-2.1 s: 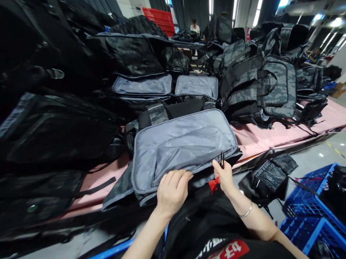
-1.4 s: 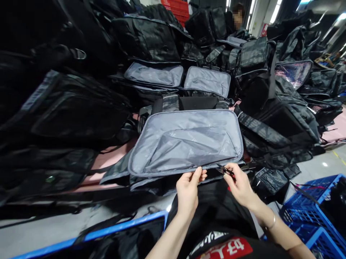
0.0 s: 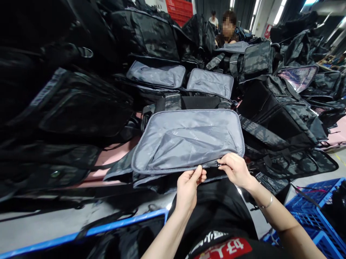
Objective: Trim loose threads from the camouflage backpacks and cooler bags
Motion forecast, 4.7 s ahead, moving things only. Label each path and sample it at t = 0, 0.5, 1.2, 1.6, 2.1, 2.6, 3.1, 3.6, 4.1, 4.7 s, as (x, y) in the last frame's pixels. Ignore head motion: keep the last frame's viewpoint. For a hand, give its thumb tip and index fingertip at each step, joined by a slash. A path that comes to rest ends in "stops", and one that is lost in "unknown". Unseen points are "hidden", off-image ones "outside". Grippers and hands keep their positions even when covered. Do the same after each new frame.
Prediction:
camouflage backpack with grey lining: (187, 142) (190, 142) (197, 142) (196, 155) (193, 145) (198, 150) (195, 148) (195, 148) (194, 145) (194, 143)
black thread snips with red ribbon: (221, 165) (230, 170) (250, 169) (252, 166) (245, 153) (250, 165) (241, 171) (187, 180) (193, 180) (194, 186)
left hand: (203, 166)/(203, 174) (193, 170)/(196, 176) (149, 183)/(147, 178) (140, 188)/(148, 184) (152, 166)/(146, 161) (145, 187)/(148, 192) (156, 178)/(154, 180) (149, 187)/(142, 196) unknown
right hand: (220, 166)/(219, 165) (228, 172)/(227, 166) (243, 166)/(242, 167) (247, 168)/(242, 169) (240, 153)/(239, 152) (242, 165)/(242, 166) (234, 168)/(232, 168) (190, 176)/(179, 173) (192, 176)/(185, 177) (186, 190)/(188, 185)

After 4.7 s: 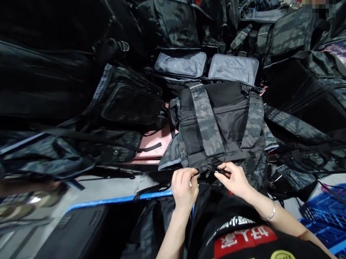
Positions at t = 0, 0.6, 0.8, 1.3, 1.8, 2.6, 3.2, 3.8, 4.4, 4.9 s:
camouflage backpack with grey lining: (222, 132) (219, 132) (217, 131) (217, 128) (225, 128) (210, 130) (215, 133) (219, 136) (212, 126) (212, 129)
black thread snips with red ribbon: (223, 172) (218, 178) (237, 185) (265, 154) (281, 158) (258, 175) (260, 168) (267, 158) (254, 160) (268, 158)
left hand: (195, 174)/(197, 174) (193, 172)/(194, 172) (185, 169)/(183, 168) (234, 175)/(239, 163) (229, 158)/(233, 153) (204, 178)/(197, 178) (250, 180)/(251, 190) (222, 183)/(224, 189) (181, 141)/(187, 130) (154, 156)/(164, 151)
right hand: (216, 175)/(217, 171) (213, 184)/(212, 178) (233, 189)/(230, 182) (259, 154)/(259, 153) (274, 155)/(280, 163) (249, 176)/(254, 173) (251, 170)/(255, 168) (258, 158)/(262, 156) (247, 159)/(249, 153) (257, 156)/(253, 161)

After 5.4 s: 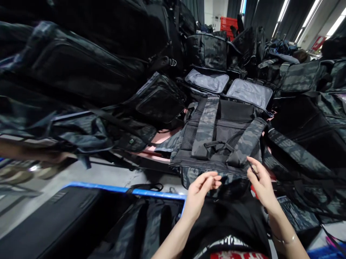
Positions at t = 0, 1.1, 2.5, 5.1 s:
camouflage backpack with grey lining: (223, 140) (216, 144) (223, 143) (219, 145)
black thread snips with red ribbon: (254, 171) (207, 178) (218, 171) (252, 192)
left hand: (213, 179)/(216, 174) (203, 181)/(204, 192) (205, 189)/(197, 185) (221, 183)/(225, 185)
right hand: (247, 171)/(247, 159) (211, 177)/(207, 176) (216, 175)/(214, 169) (248, 194)/(248, 187)

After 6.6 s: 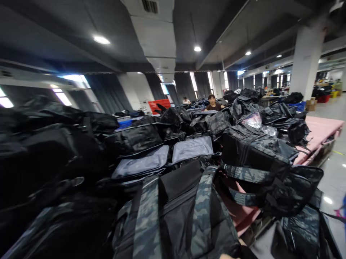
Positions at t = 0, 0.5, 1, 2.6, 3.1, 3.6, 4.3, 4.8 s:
camouflage backpack with grey lining: hidden hidden (172, 239) outside (178, 250) (175, 236) (180, 230) (172, 233)
black thread snips with red ribbon: hidden hidden outside (211, 212) outside (235, 213) (228, 223) (223, 229)

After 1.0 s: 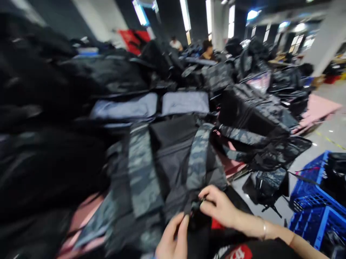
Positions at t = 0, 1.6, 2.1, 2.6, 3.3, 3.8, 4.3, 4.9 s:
camouflage backpack with grey lining: (165, 180) (139, 219) (172, 188) (168, 177) (172, 173) (165, 175) (165, 168) (168, 166)
black thread snips with red ribbon: (203, 201) (204, 163) (235, 199) (226, 167) (221, 173) (216, 177) (202, 188) (195, 191)
right hand: (199, 209)/(198, 206) (201, 164)/(198, 162) (230, 200)/(225, 199) (221, 166)/(220, 163) (216, 174)/(220, 178) (210, 181)/(217, 184) (191, 193)/(198, 195) (184, 194)/(190, 199)

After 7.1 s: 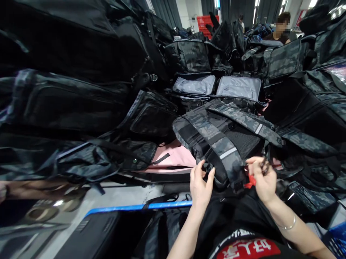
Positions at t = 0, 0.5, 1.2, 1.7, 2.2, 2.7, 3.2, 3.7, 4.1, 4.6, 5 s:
camouflage backpack with grey lining: (223, 140) (219, 144) (225, 148) (222, 151) (218, 150) (216, 145) stops
black thread snips with red ribbon: (265, 166) (233, 192) (233, 195) (233, 197) (233, 197) (235, 190) (231, 196) (235, 196) (239, 196) (242, 198) (249, 200)
left hand: (213, 169)/(204, 160) (204, 180)/(205, 178) (206, 182)/(208, 178) (168, 178)/(170, 175) outside (207, 195)/(212, 197) (210, 197)/(214, 204) (214, 200)/(216, 212) (219, 198)/(218, 213) (223, 203)/(219, 218) (221, 203)/(218, 215)
right hand: (254, 164)/(247, 163) (236, 191)/(223, 179) (236, 191)/(223, 182) (235, 192)/(223, 184) (234, 195)/(223, 187) (232, 195)/(228, 186) (229, 201)/(226, 194) (232, 203)/(230, 195) (237, 203)/(233, 195) (240, 205)/(236, 198) (244, 210)/(241, 205)

